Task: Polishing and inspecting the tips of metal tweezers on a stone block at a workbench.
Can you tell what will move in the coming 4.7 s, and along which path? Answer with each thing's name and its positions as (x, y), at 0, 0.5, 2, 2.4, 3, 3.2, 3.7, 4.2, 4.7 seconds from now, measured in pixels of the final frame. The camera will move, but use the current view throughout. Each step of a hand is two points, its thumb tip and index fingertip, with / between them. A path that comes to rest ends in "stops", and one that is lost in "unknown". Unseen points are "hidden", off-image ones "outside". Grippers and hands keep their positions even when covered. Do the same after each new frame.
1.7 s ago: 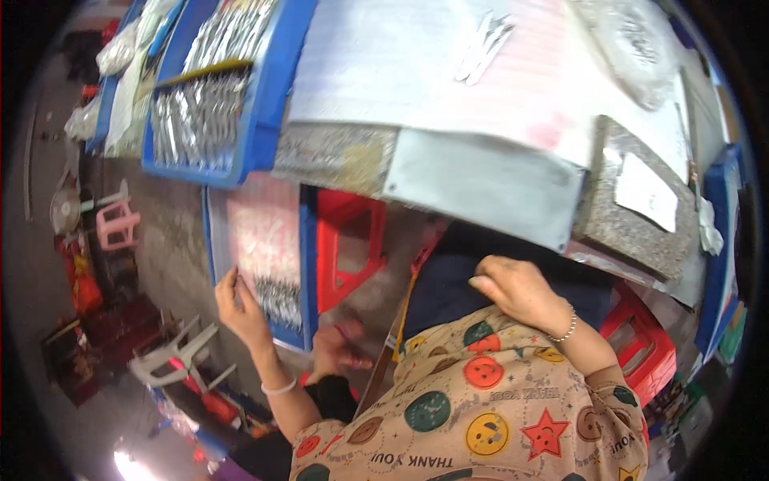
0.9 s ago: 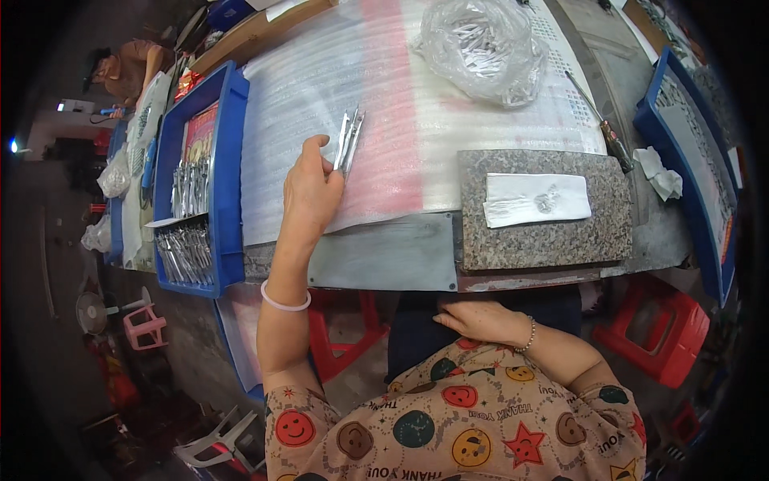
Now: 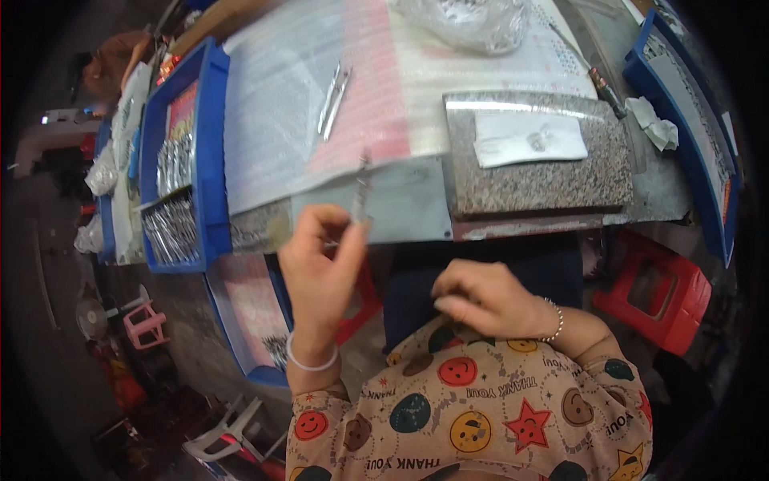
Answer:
metal tweezers: (361, 192) (447, 279) (445, 276) (438, 283) (411, 283) (370, 288) (268, 357) hidden hidden
left hand: (357, 223)/(347, 223) (437, 298)/(425, 271) (434, 295)/(405, 264) (434, 303)/(403, 266) (399, 316)/(375, 290) (372, 319)/(355, 294) (278, 365)/(275, 361) (266, 323)/(262, 313) (311, 123)/(309, 104)
right hand: (443, 308)/(442, 294) (452, 284)/(453, 273) (463, 237)/(448, 255) (450, 251)/(440, 267) (422, 261)/(411, 271) (386, 307)/(382, 294) (402, 295)/(396, 282) (423, 305)/(408, 281) (464, 313)/(455, 299)

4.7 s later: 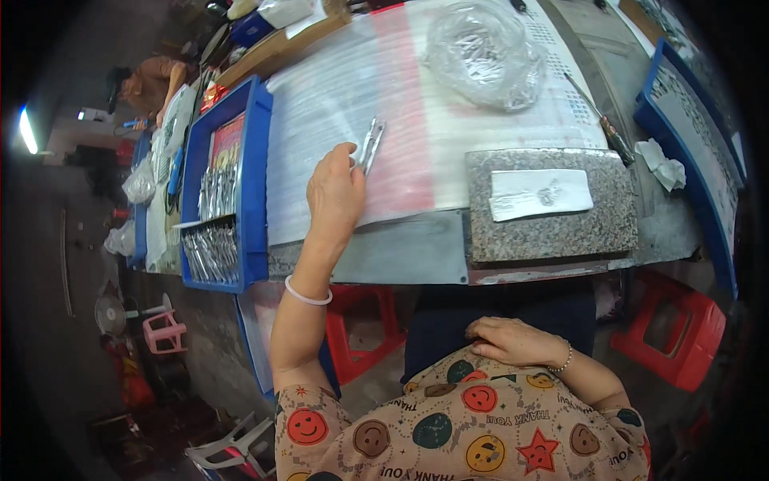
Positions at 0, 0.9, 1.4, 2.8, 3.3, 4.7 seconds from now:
metal tweezers: (365, 143) (430, 299) (437, 310) (419, 315) (296, 361) hidden
left hand: (353, 170)/(352, 152) (430, 336)/(400, 296) (446, 328)/(439, 298) (430, 330)/(425, 315) (307, 369)/(304, 365) (365, 183)/(370, 160)
right hand: (479, 350)/(472, 337) (449, 310)/(440, 290) (444, 316)/(447, 306) (431, 314)/(437, 313) (427, 321)/(435, 320) (465, 349)/(472, 337)

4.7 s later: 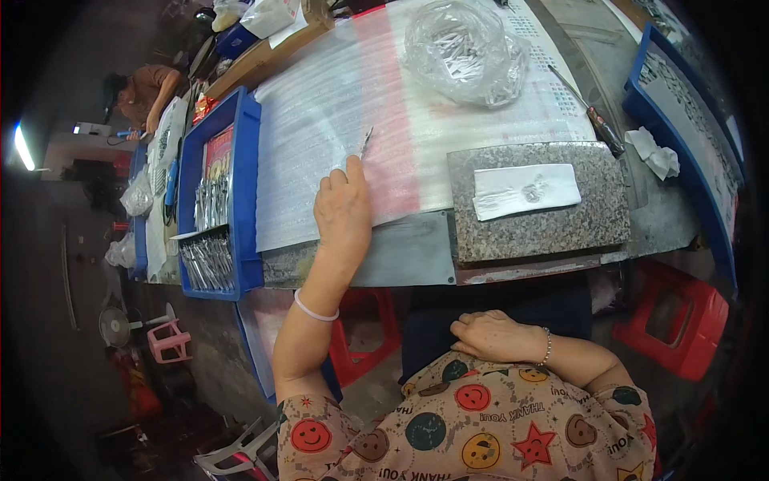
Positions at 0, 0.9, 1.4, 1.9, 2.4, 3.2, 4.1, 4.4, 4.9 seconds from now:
metal tweezers: (364, 147) (455, 314) (452, 317) (458, 295) (458, 297) (332, 349) hidden hidden hidden
left hand: (351, 188)/(353, 165) (437, 344)/(417, 303) (451, 349)/(438, 303) (460, 321)/(456, 299) (458, 323)/(453, 302) (338, 355)/(335, 347) (302, 386)/(297, 379) (328, 360)/(325, 351) (375, 338)/(369, 322)
right hand: (458, 347)/(465, 335) (462, 314)/(459, 304) (455, 320)/(457, 315) (451, 307)/(461, 306) (453, 303)/(464, 303) (604, 270)/(603, 260) (582, 252)/(581, 241) (601, 288)/(603, 278) (584, 262)/(586, 256)

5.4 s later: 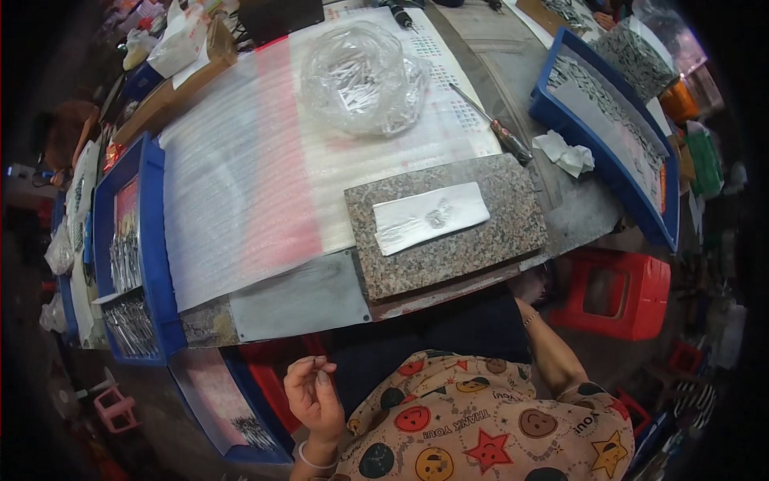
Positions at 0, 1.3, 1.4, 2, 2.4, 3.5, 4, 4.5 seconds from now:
metal tweezers: hidden hidden hidden hidden hidden (319, 334) (333, 353) (353, 361)
metal file with dark handle: (495, 125) hidden hidden (528, 240) (508, 267) (471, 291) (354, 58) (327, 82)
left hand: (321, 377)/(311, 362) (237, 399)/(227, 393) (204, 393)/(192, 383) (139, 264)/(138, 262) (146, 263)/(143, 262) (314, 348)/(307, 339) (328, 367)/(331, 347) (345, 365)/(349, 352)
right hand: (502, 281)/(501, 277) (526, 103)/(525, 90) (553, 105)/(543, 97) (527, 262)/(520, 250) (497, 300)/(496, 285) (447, 320)/(436, 311) (360, 90)/(363, 86) (342, 90)/(336, 84)

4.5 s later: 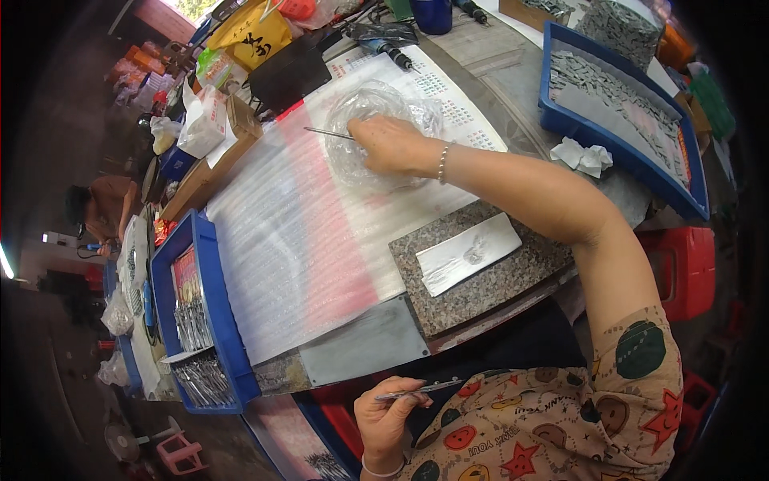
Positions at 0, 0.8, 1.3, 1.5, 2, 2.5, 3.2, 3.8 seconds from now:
metal tweezers: (419, 390) (425, 403) (452, 381) (449, 386) (442, 387) (442, 384) (438, 377) (460, 333)
metal file with dark handle: (357, 139) (403, 124) (489, 325) (498, 321) (481, 352) (466, 377) (465, 397) (509, 362)
small white strip: hidden hidden (462, 354) (461, 360) (446, 373) (434, 374) (432, 374) (460, 333)
left hand: (412, 394)/(415, 382) (418, 401)/(420, 391) (446, 372)/(450, 361) (445, 374)/(448, 370) (427, 374)/(429, 361) (406, 370)/(426, 360) (409, 367)/(425, 356) (445, 340)/(443, 332)
right hand: (371, 146)/(365, 140) (394, 166)/(390, 159) (465, 354)/(462, 346) (473, 349)/(468, 337) (469, 373)/(465, 367) (460, 381)/(451, 371) (457, 389)/(447, 378) (484, 338)/(477, 316)

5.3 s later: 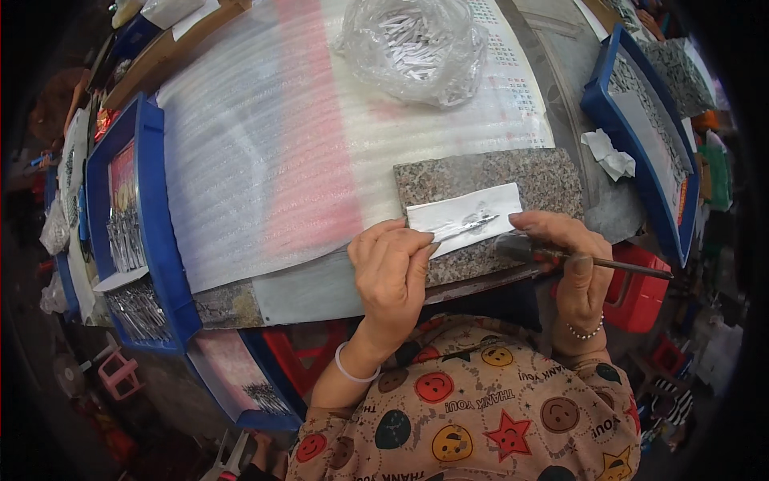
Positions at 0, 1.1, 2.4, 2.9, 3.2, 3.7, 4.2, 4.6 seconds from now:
metal tweezers: (460, 230) (470, 218) (425, 237) (442, 225) (457, 223) (477, 291) (466, 298) (446, 304)
metal file with dark handle: (583, 260) (589, 268) (488, 272) (525, 220) (564, 272) (511, 291) (500, 265) (476, 268)
small white strip: hidden hidden hidden hidden hidden (465, 297) (452, 311) (434, 316)
left hand: (426, 243)/(422, 239) (430, 241)/(434, 229) (415, 246)/(413, 237) (408, 236)/(408, 230) (406, 241)/(405, 236) (423, 314)/(421, 314) (430, 326)/(427, 294) (406, 332)/(404, 293)
right hand: (584, 256)/(534, 232) (583, 251)/(548, 231) (432, 252)/(441, 242) (498, 207)/(484, 210) (578, 256)/(527, 269) (493, 284)/(477, 282) (464, 294)/(458, 293) (446, 292)/(442, 295)

